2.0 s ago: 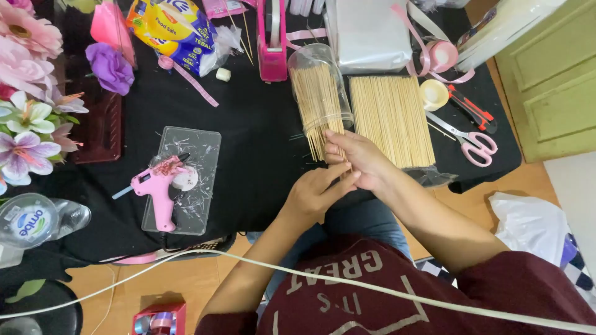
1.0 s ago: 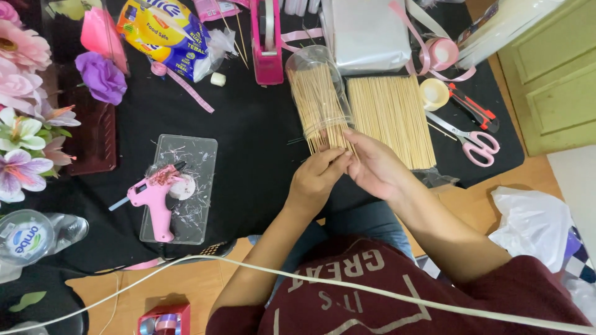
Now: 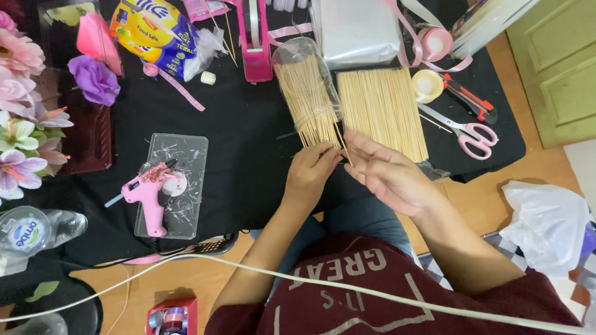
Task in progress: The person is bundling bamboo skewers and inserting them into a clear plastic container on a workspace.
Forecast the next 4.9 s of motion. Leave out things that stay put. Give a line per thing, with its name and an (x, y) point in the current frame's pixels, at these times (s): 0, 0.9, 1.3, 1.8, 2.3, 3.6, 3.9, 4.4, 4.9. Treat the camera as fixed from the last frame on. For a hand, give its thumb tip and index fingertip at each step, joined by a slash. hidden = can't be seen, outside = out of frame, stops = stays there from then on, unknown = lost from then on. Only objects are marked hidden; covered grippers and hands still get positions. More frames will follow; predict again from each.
left hand: (343, 156)/(338, 148) (350, 167)/(341, 155) (349, 160)/(344, 146) (362, 160)/(352, 133) (354, 159)/(353, 131) (431, 204)/(431, 197) (409, 183)/(401, 179) (417, 179)/(410, 179) (425, 179)/(419, 179)
right hand: (361, 169)/(347, 134) (433, 157)/(428, 126) (437, 154)/(432, 128) (442, 147)/(440, 122) (460, 139)/(461, 120) (438, 182)/(442, 159) (432, 183)/(435, 173) (430, 186)/(419, 172) (428, 178)/(415, 169)

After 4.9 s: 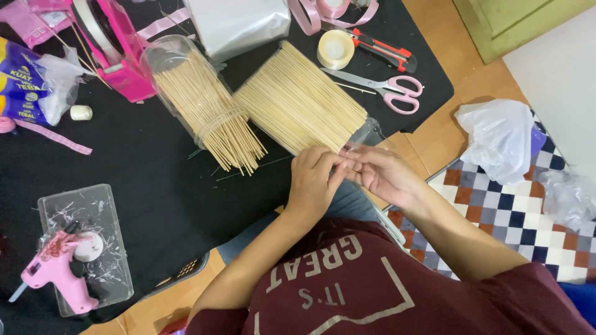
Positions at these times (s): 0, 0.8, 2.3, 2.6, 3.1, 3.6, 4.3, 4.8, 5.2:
left hand: (346, 164)/(340, 166) (347, 160)/(342, 161) (347, 158)/(341, 158) (346, 155)/(340, 155) (350, 169)/(340, 159) (341, 171)/(347, 163) (354, 190)/(349, 177) (365, 185)/(349, 178) (366, 183)/(348, 169)
right hand: (354, 157)/(341, 149) (343, 152)/(348, 147) (330, 149)/(341, 104) (331, 141)/(337, 104) (328, 137)/(334, 107) (329, 134)/(337, 105) (335, 137)/(346, 114) (336, 134)/(346, 113) (342, 139)/(352, 122)

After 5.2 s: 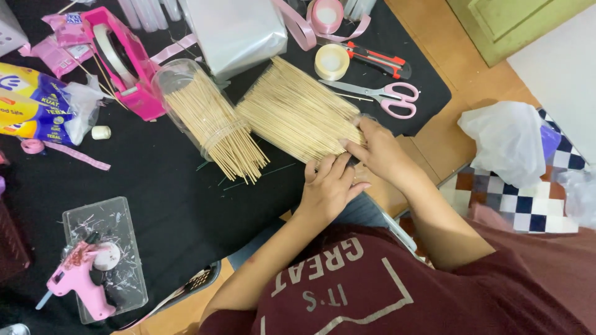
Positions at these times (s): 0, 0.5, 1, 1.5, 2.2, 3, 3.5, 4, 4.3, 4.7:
left hand: (368, 184)/(349, 172) (369, 182)/(352, 165) (369, 184)/(352, 171) (365, 186)/(350, 176) (367, 187)/(367, 178) (372, 159)/(369, 147) (381, 159)/(367, 130) (380, 143)/(374, 131) (387, 133)/(372, 125) (374, 128)/(368, 128)
right hand: (343, 144)/(352, 127) (344, 148)/(348, 127) (346, 150)/(346, 130) (349, 156)/(349, 133) (363, 155)/(359, 143) (357, 135)/(357, 131) (364, 135)/(357, 126) (378, 146)/(371, 126) (378, 157)/(376, 135) (371, 164)/(372, 143)

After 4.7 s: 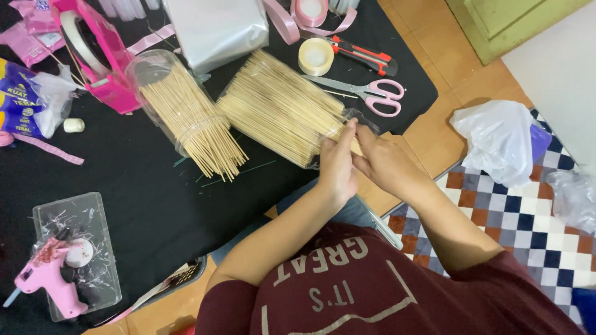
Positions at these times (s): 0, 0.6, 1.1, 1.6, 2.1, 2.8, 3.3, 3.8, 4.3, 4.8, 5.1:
plastic pack of bamboo skewers: (281, 108) (273, 107) (270, 107) (270, 110) (264, 116) (278, 112) (96, 192) (89, 182) (102, 172) stops
left hand: (355, 122)/(350, 123) (337, 120)/(336, 122) (332, 125)/(335, 119) (305, 122)/(325, 119) (305, 120)/(320, 116) (341, 146)/(364, 135) (161, 213)/(194, 187) (131, 182)/(153, 174) (130, 172)/(167, 159) (167, 178)/(174, 169) (174, 180)/(174, 166)
right hand: (354, 160)/(355, 138) (341, 163)/(334, 123) (356, 122)/(355, 103) (326, 98)/(325, 113) (301, 104)/(314, 124) (330, 125)/(328, 132) (191, 183)/(178, 182) (131, 174)/(138, 200) (182, 156)/(181, 151) (201, 198)/(194, 178) (196, 193)/(186, 175)

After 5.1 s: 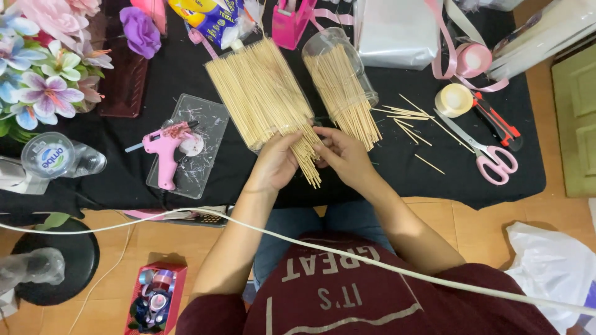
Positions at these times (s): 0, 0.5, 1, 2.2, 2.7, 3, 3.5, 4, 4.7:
bundle of bamboo skewers: hidden hidden hidden (307, 130) (304, 125) (305, 126) (323, 139) (379, 161) (401, 157)
right hand: (317, 148)/(315, 130) (311, 137)/(315, 142) (299, 137)/(307, 126) (318, 141)/(316, 129) (311, 145)/(311, 135) (320, 146)/(315, 142) (344, 167)/(340, 160) (412, 196)/(394, 199) (416, 174)/(402, 174)

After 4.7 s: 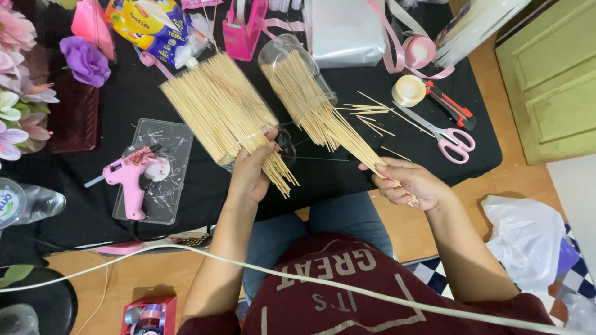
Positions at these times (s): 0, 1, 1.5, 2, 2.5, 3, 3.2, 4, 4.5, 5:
bundle of bamboo skewers: (364, 153) (321, 109) (318, 106) (324, 112) hidden hidden hidden hidden hidden hidden
right hand: (380, 167)/(368, 168) (315, 108)/(314, 109) (338, 101)/(318, 100) (349, 126)/(339, 104) (363, 142)/(343, 106) (349, 150)/(340, 118) (361, 143)/(352, 122) (348, 169)/(343, 173) (340, 147)/(336, 147) (334, 168)/(324, 163)

